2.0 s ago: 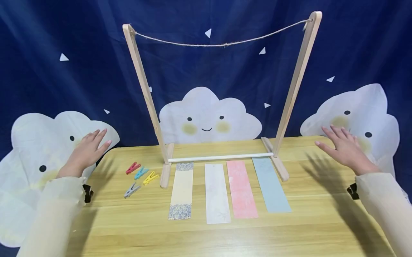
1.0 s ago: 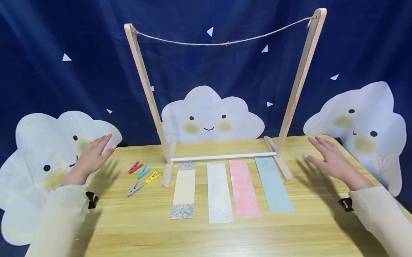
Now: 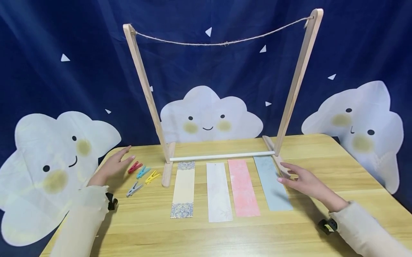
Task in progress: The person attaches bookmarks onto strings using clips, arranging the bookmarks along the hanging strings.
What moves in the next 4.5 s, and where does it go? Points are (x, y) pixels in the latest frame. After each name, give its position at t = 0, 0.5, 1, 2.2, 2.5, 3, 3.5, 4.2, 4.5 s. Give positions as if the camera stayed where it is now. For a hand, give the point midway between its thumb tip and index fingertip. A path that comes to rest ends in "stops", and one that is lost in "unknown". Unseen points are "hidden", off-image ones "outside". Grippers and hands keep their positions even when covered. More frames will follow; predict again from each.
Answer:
pale blue bookmark: (273, 183) (273, 183) (270, 182) (263, 187) (260, 187) (255, 188) (252, 172) (256, 137) (257, 121)
red clip: (135, 168) (135, 168) (135, 168) (135, 167) (134, 167) (129, 158) (124, 148) (137, 107) (157, 90)
left hand: (130, 151) (129, 155) (132, 160) (138, 163) (138, 163) (133, 159) (122, 139) (139, 96) (159, 81)
right hand: (280, 171) (277, 181) (272, 186) (269, 186) (267, 185) (263, 185) (264, 173) (269, 145) (271, 129)

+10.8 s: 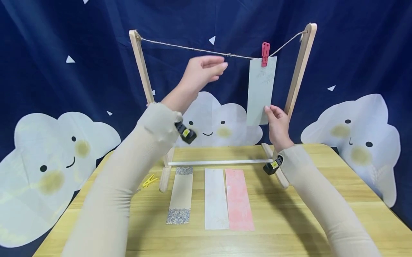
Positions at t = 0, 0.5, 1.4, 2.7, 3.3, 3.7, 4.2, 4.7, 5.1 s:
pink bookmark: (239, 199) (239, 199) (239, 199) (238, 198) (240, 195) (241, 195) (243, 193) (234, 171) (230, 159)
gray clip: hidden hidden (132, 192) (132, 192) (132, 187) (133, 188) (135, 188) (146, 176) (158, 160)
left hand: (224, 62) (192, 115) (148, 161) (132, 181) (137, 186) (137, 189) (137, 185) (147, 173) (159, 155)
right hand: (265, 106) (267, 121) (250, 169) (239, 190) (242, 192) (244, 190) (248, 187) (242, 170) (239, 160)

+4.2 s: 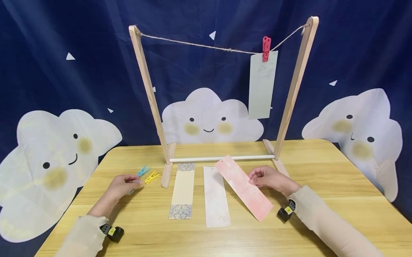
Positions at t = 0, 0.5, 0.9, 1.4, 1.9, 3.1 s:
pink bookmark: (244, 188) (235, 167) (231, 155) (229, 136) (229, 115) (231, 92)
gray clip: (137, 184) (147, 173) (160, 156) (179, 122) (191, 89) (217, 35)
left hand: (139, 182) (149, 169) (161, 152) (179, 114) (191, 80) (217, 18)
right hand: (249, 183) (243, 166) (240, 156) (240, 138) (238, 118) (240, 96)

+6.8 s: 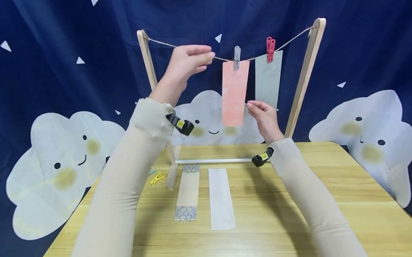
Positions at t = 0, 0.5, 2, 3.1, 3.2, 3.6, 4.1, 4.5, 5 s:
left hand: (212, 51) (190, 84) (152, 164) (155, 171) (157, 171) (158, 174) (160, 176) (161, 176) (163, 177)
right hand: (248, 102) (243, 118) (232, 177) (228, 186) (227, 187) (222, 187) (223, 189) (223, 192) (226, 191)

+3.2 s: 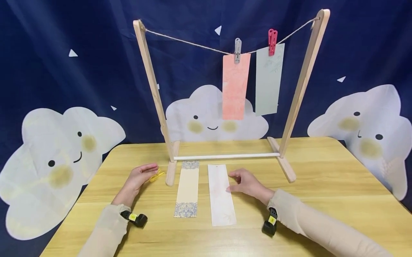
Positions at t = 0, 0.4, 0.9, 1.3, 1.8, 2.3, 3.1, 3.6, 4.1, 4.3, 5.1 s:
white bookmark: (221, 195) (220, 194) (224, 193) (224, 193) (223, 192) (224, 192) (219, 176) (213, 160) (209, 141) (210, 130) (205, 98)
yellow clip: (157, 175) (157, 175) (158, 173) (159, 174) (158, 174) (158, 174) (155, 172) (169, 139) (182, 104) (185, 89) (195, 41)
left hand: (155, 168) (157, 171) (158, 173) (160, 174) (162, 174) (160, 173) (155, 163) (168, 131) (181, 95) (185, 79) (194, 26)
right hand: (227, 183) (222, 184) (223, 185) (223, 189) (226, 188) (227, 184) (224, 172) (222, 159) (220, 142) (220, 132) (216, 103)

